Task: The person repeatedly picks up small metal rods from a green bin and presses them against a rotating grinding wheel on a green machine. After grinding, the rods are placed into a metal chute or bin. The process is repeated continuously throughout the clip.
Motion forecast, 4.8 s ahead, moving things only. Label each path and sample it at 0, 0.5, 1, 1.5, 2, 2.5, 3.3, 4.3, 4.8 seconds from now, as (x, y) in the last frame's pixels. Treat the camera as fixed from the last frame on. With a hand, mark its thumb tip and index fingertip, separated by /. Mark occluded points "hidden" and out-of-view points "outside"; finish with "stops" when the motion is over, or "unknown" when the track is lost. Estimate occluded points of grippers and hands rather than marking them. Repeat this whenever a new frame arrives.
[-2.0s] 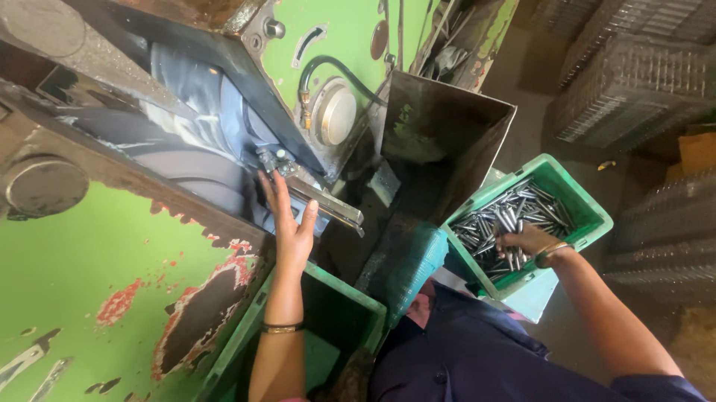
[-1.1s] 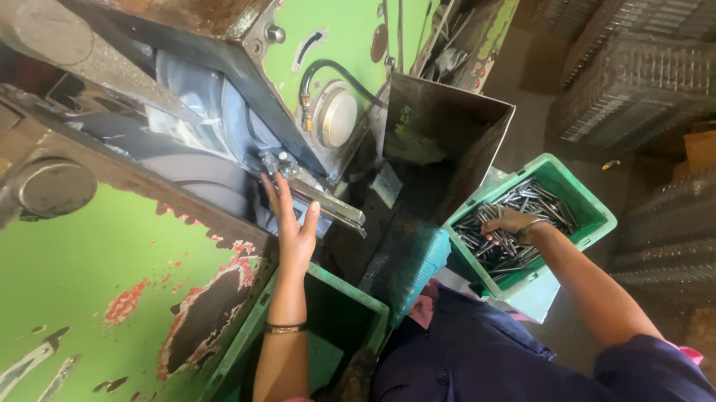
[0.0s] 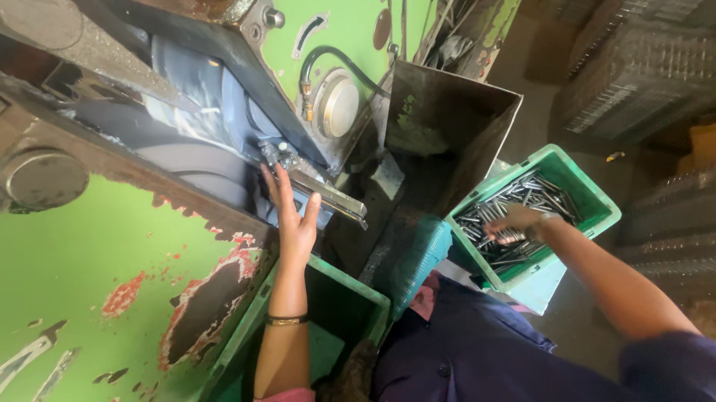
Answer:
bunch of small steel rods: (509, 234) (515, 238) (477, 252) (389, 215) (388, 218) (397, 206) (392, 222) (400, 209) (395, 217)
left hand: (318, 196)/(280, 165) (314, 194)/(274, 164) (321, 194)/(273, 165) (343, 217)/(264, 171) (333, 205)/(272, 169) (342, 209)/(274, 168) (353, 215)/(274, 170) (333, 201)/(275, 165) (319, 194)/(273, 165)
right hand: (486, 226)/(484, 228) (505, 251)/(497, 234) (479, 261)/(464, 253) (378, 212)/(375, 213) (377, 210)/(373, 212) (388, 200)/(380, 196) (379, 213)/(375, 217) (392, 191)/(386, 197) (393, 212)/(372, 194)

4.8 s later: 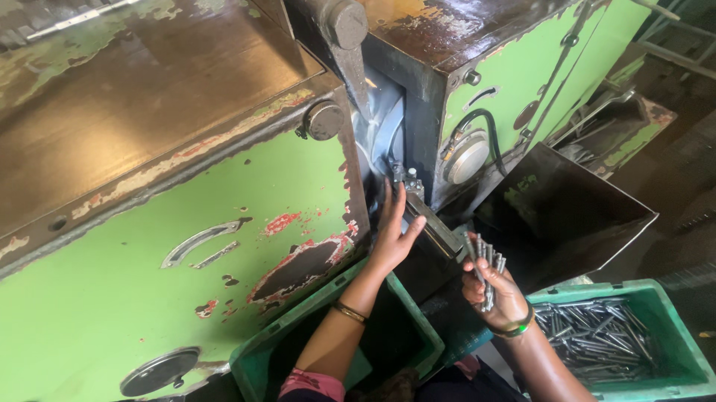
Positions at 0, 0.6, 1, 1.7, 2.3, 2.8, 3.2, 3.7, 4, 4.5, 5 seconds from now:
left hand: (424, 220)/(398, 181) (423, 220)/(399, 183) (444, 252)/(395, 183) (423, 222)/(400, 184) (438, 240)/(398, 184) (443, 250)/(396, 185) (432, 229)/(399, 182) (426, 219)/(398, 181) (444, 253)/(395, 184) (417, 213)/(399, 181) (433, 231)/(399, 182)
right hand: (485, 263)/(471, 240) (475, 253)/(467, 243) (482, 252)/(478, 236) (490, 256)/(476, 250) (472, 256)/(460, 246) (482, 252)/(478, 236) (489, 248)/(483, 242) (487, 255)/(475, 253) (471, 255)/(457, 254) (477, 253)/(471, 239) (492, 248)/(483, 239)

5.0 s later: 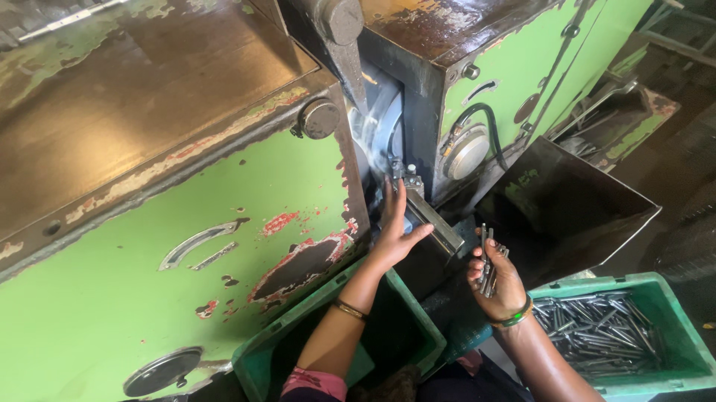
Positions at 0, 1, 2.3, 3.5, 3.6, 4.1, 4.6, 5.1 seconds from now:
bunch of small steel rods: (490, 264) (476, 270) (483, 276) (486, 213) (477, 216) (482, 249) (483, 253) (473, 262)
left hand: (433, 227)/(398, 179) (434, 229)/(397, 180) (425, 219)/(400, 181) (440, 246)/(392, 180) (438, 244)/(394, 181) (422, 219)/(395, 180) (427, 219)/(395, 179) (441, 240)/(397, 180)
right hand: (492, 244)/(482, 235) (472, 249)/(463, 248) (474, 250)/(466, 266) (499, 187)/(491, 195) (485, 189)/(477, 193) (488, 228)/(482, 224) (488, 236)/(480, 234) (473, 246)/(459, 237)

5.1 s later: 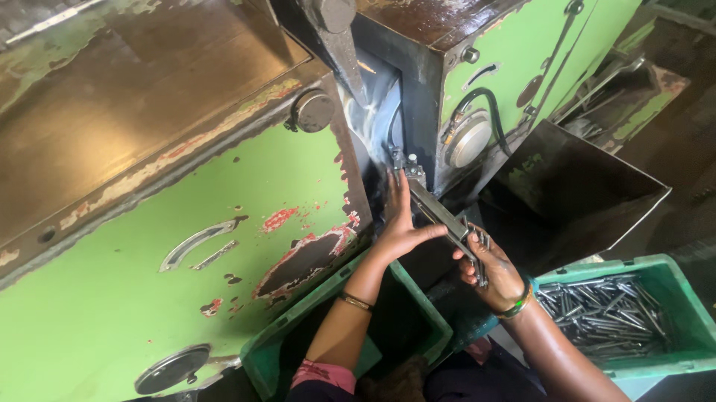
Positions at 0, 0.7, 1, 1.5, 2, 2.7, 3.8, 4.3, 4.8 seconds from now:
bunch of small steel rods: (475, 252) (489, 255) (491, 256) (484, 258) (487, 248) (490, 246) (487, 245) (489, 248) (481, 248)
left hand: (443, 231)/(397, 172) (443, 221)/(404, 170) (431, 209)/(406, 172) (444, 230)/(401, 172) (445, 231)/(398, 173) (430, 213)/(400, 171) (443, 228)/(398, 173) (435, 219)/(400, 171) (428, 209)/(399, 171)
right hand: (476, 236)/(461, 227) (481, 239)/(462, 224) (488, 236)/(476, 241) (476, 245)/(469, 248) (487, 233)/(483, 220) (496, 228)/(482, 215) (490, 232)/(486, 216) (497, 229)/(482, 219) (485, 242)/(466, 223)

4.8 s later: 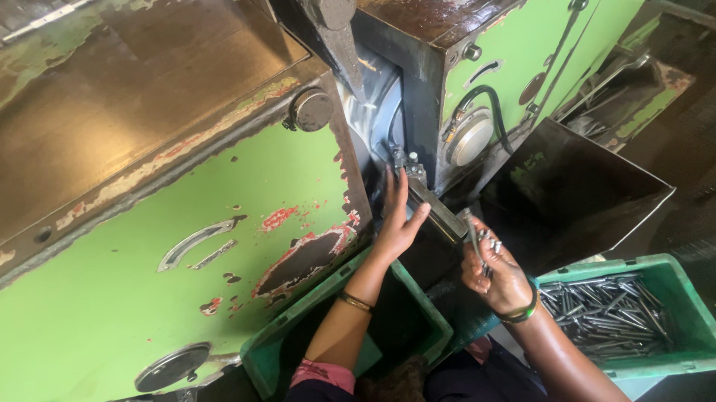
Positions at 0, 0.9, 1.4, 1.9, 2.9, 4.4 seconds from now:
left hand: (429, 206)/(399, 167) (447, 234)/(397, 170) (436, 216)/(400, 168) (432, 210)/(399, 166) (444, 236)/(393, 168) (430, 211)/(400, 169)
right hand: (486, 240)/(467, 221) (486, 236)/(484, 218) (497, 230)/(483, 220) (474, 244)/(459, 218) (489, 232)/(485, 219) (482, 232)/(464, 220)

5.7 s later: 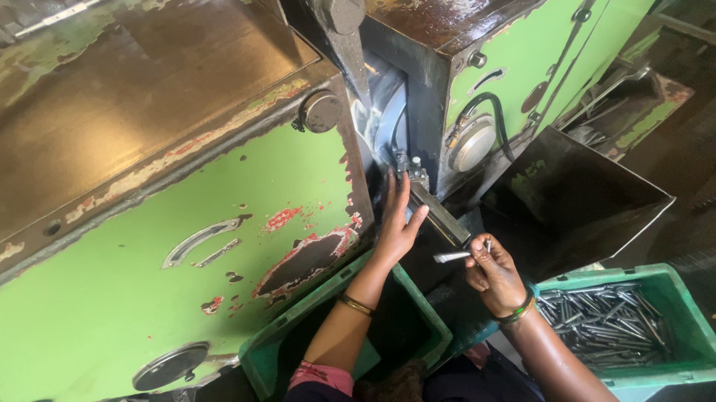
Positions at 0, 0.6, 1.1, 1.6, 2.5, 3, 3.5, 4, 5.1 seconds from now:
left hand: (427, 209)/(402, 173) (425, 207)/(404, 172) (448, 240)/(401, 172) (431, 214)/(403, 173) (423, 205)/(403, 172) (443, 230)/(401, 172) (432, 212)/(404, 171) (424, 211)/(406, 178) (423, 208)/(405, 173)
right hand: (478, 243)/(475, 247) (491, 236)/(479, 243) (494, 236)/(479, 227) (499, 235)/(483, 244) (478, 244)/(475, 250) (478, 244)/(474, 249) (478, 242)/(476, 250) (497, 245)/(495, 247) (616, 376)/(602, 314)

